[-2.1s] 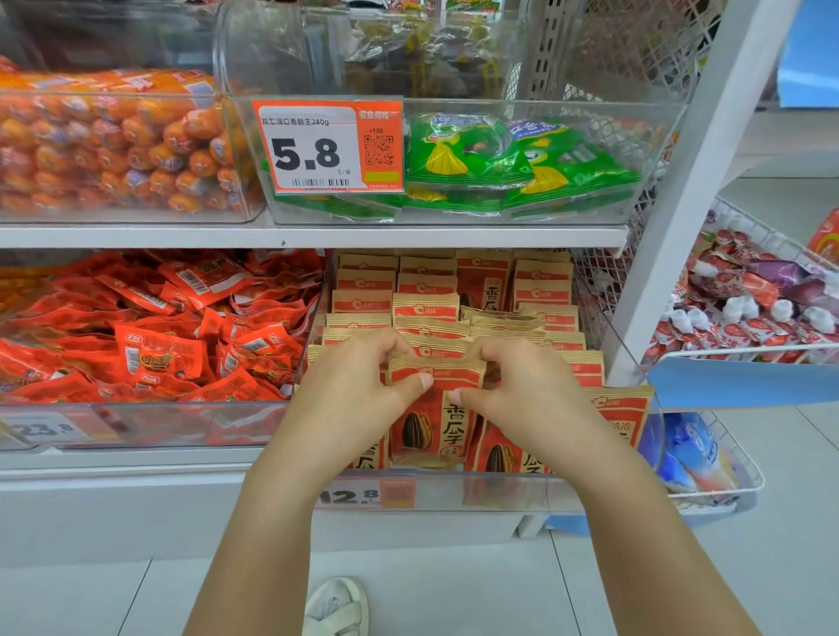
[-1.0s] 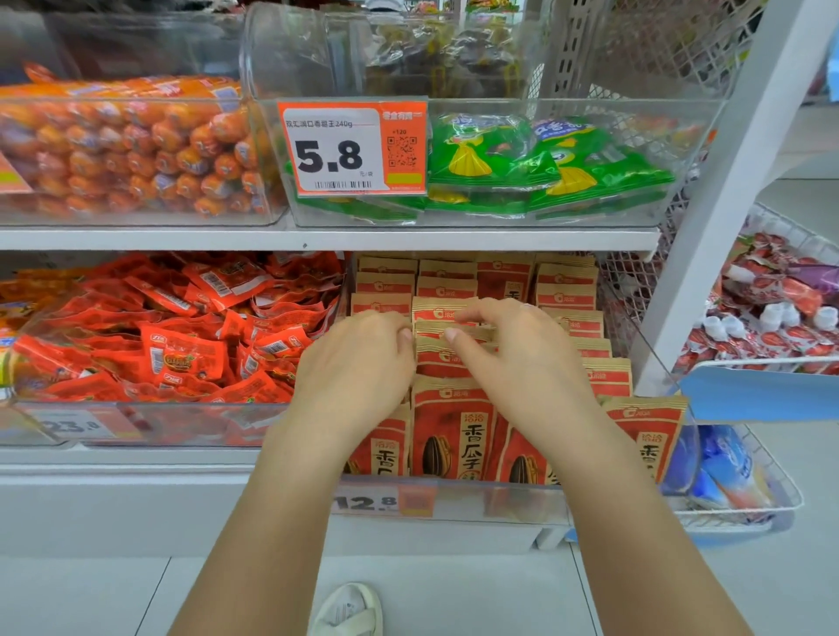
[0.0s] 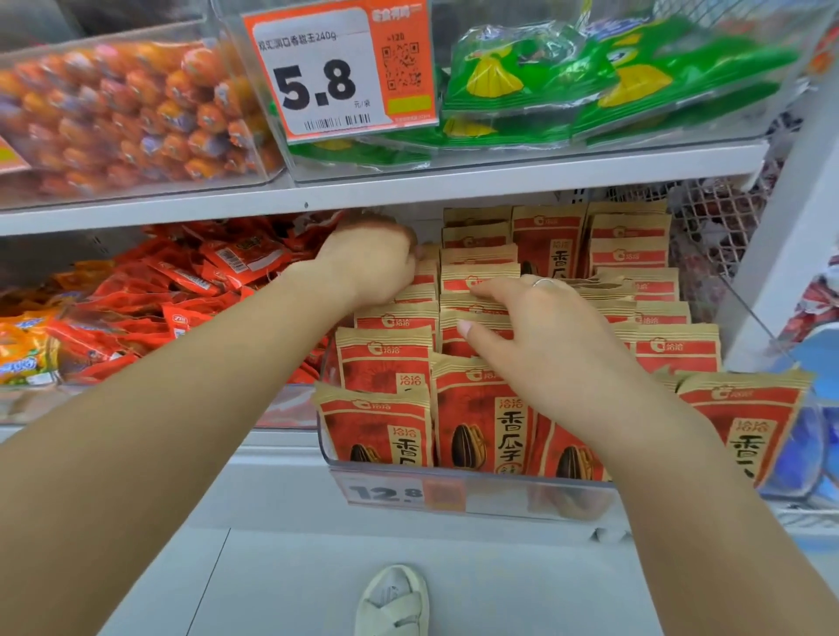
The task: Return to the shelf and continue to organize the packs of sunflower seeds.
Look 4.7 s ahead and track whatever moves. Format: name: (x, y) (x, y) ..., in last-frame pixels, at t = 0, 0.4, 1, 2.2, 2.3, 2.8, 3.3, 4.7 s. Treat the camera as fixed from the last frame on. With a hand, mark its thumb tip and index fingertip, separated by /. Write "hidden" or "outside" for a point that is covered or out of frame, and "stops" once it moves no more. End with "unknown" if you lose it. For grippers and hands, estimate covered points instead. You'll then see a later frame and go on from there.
red and tan sunflower seed pack: hidden hidden hidden (477, 188) (501, 235) (530, 264) (534, 272) (543, 281)
bunch of sunflower seed packs: (413, 282) (388, 306) (391, 309) (347, 308) stops
left hand: (417, 242)/(404, 252) (415, 278)/(398, 292) (413, 262)/(377, 293) (418, 2)/outside (487, 172)/(418, 114) (506, 320)/(517, 260) (496, 270)/(470, 244) (599, 373)/(524, 285)
right hand: (454, 312)/(465, 272) (455, 318)/(464, 278) (452, 280)/(468, 234) (483, 198)/(467, 189) (506, 215)/(484, 225) (598, 224)/(520, 261) (599, 228)/(542, 246) (636, 171)/(570, 215)

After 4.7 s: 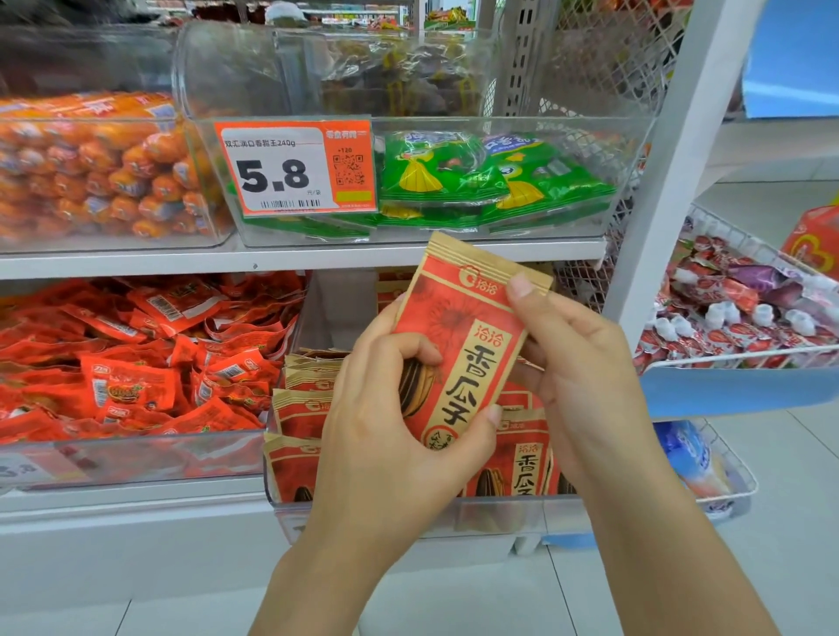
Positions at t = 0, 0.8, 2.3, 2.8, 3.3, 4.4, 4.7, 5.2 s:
red and tan sunflower seed pack: (459, 348) (518, 320) (420, 409) (383, 343) (418, 328) (383, 300) (391, 302) (394, 301)
left hand: (498, 413)/(446, 349) (468, 432)/(447, 327) unknown
right hand: (515, 276)/(476, 301) (619, 268)/(602, 274) (439, 301)/(409, 306) (414, 344)/(380, 351) (456, 319)/(427, 300) (422, 373)/(412, 354) (422, 362)/(437, 344) (438, 370)/(430, 379)

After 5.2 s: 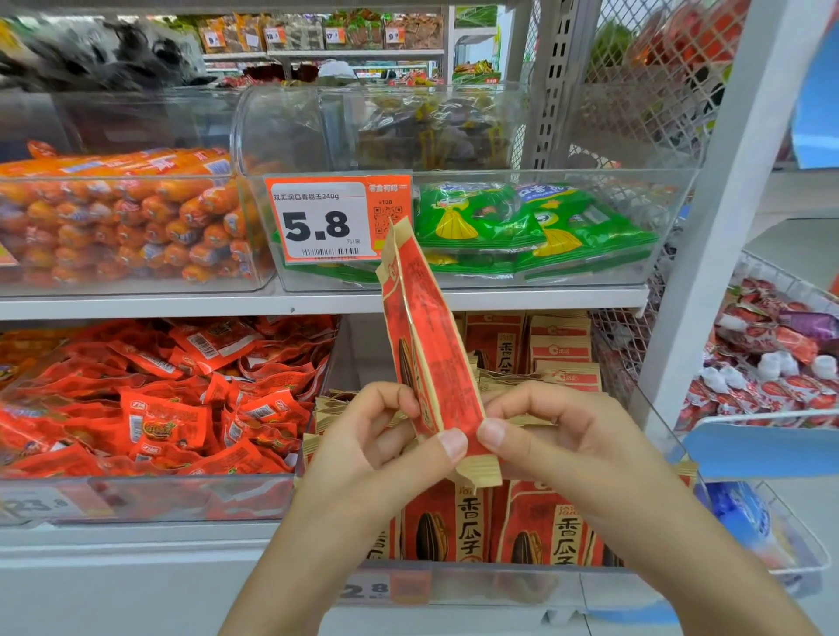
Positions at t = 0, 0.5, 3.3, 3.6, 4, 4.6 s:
red and tan sunflower seed pack: (433, 354) (492, 368) (556, 390) (483, 428) (454, 441) (520, 389)
left hand: (462, 455)/(431, 414) (527, 439)/(453, 390) (525, 427)/(521, 403) (491, 369)/(472, 337) (431, 355)/(442, 358) (467, 376)/(450, 342)
right hand: (479, 431)/(470, 439) (506, 399)/(478, 365) (599, 352)/(564, 357) (510, 376)/(461, 367) (475, 397)/(423, 389) (559, 346)/(517, 360)

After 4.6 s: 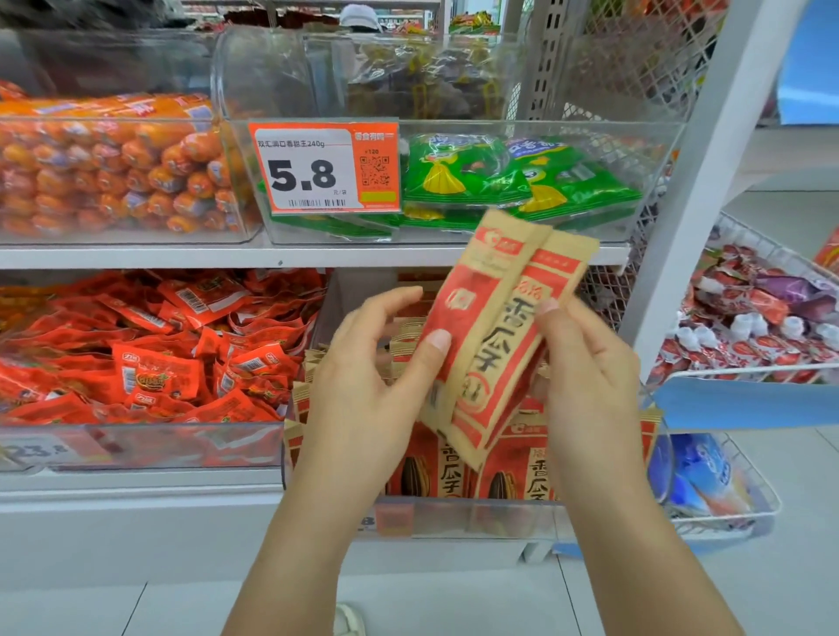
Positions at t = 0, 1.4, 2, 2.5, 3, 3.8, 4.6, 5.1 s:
red and tan sunflower seed pack: (498, 334) (535, 290) (501, 294) (444, 312) (376, 302) (351, 310) (362, 314) (361, 298)
left hand: (449, 322)/(434, 291) (444, 342)/(453, 357) (397, 311)/(439, 329) (405, 343)/(401, 286) (365, 382)/(346, 335) (346, 378)/(331, 328) stops
right hand: (537, 294)/(496, 306) (520, 292)/(508, 277) (531, 326)/(511, 301) (464, 340)/(437, 318) (412, 320)/(373, 283) (379, 304)/(355, 294) (375, 309)/(379, 295) (349, 357)/(349, 331)

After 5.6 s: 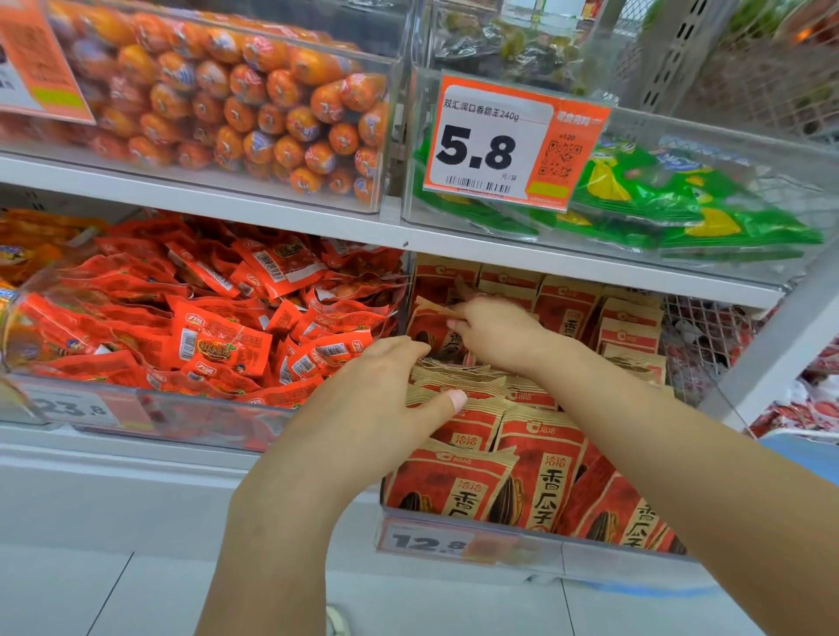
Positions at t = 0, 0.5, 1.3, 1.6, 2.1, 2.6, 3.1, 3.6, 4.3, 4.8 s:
red and tan sunflower seed pack: (439, 330) (500, 318) (795, 412) (762, 429) (806, 422) outside outside outside (827, 443) outside
left hand: (466, 382)/(437, 324) (453, 359)/(428, 314) (581, 371)/(568, 364) (559, 389)/(565, 378) (579, 369)/(546, 320) (598, 385)/(627, 334) (709, 418)/(638, 310) (664, 397)/(622, 403) (636, 384)/(613, 417) (685, 387)/(663, 405)
right hand: (449, 318)/(444, 315) (541, 312)/(502, 279) (675, 347)/(610, 348) (668, 343)/(612, 369) (690, 383)/(630, 364) (712, 369)/(641, 352) (697, 335)/(640, 333) (712, 316)/(624, 316) (685, 317)/(638, 298) (708, 298)/(625, 287)

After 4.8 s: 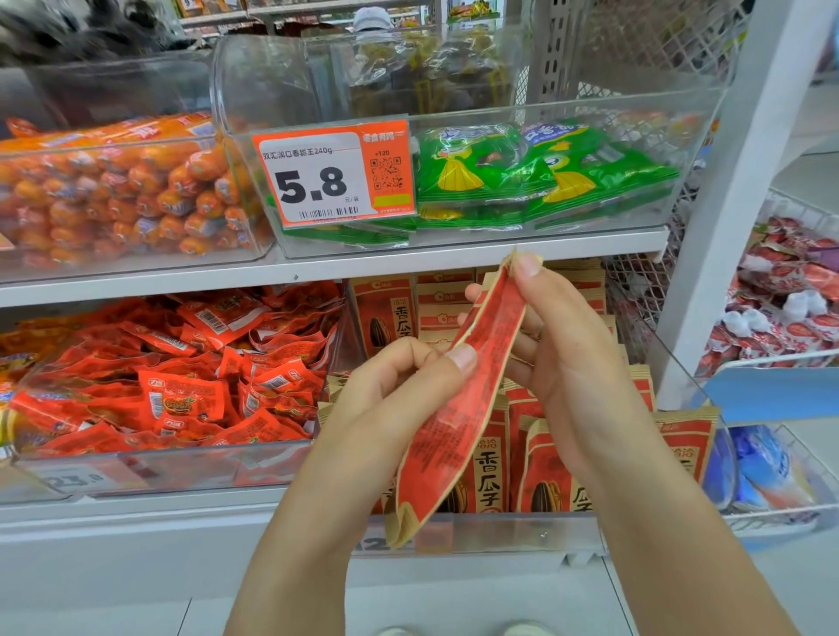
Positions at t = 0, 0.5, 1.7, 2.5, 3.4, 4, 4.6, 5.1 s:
red and tan sunflower seed pack: (459, 397) (443, 328) (535, 265) (481, 333) (445, 417) (441, 424) (510, 353) (504, 295)
left hand: (467, 360)/(474, 377) (401, 318)/(439, 332) (492, 368)/(475, 368) (438, 355)/(454, 343) (424, 329)/(415, 319) (403, 319)/(421, 327) (439, 366)/(461, 341) (460, 350)/(417, 321)
right hand: (511, 269)/(482, 269) (419, 395)/(427, 283) (497, 307)/(534, 233) (501, 318)/(483, 290) (472, 313)/(436, 328) (459, 321)/(430, 360) (572, 263)/(539, 299) (505, 293)/(498, 271)

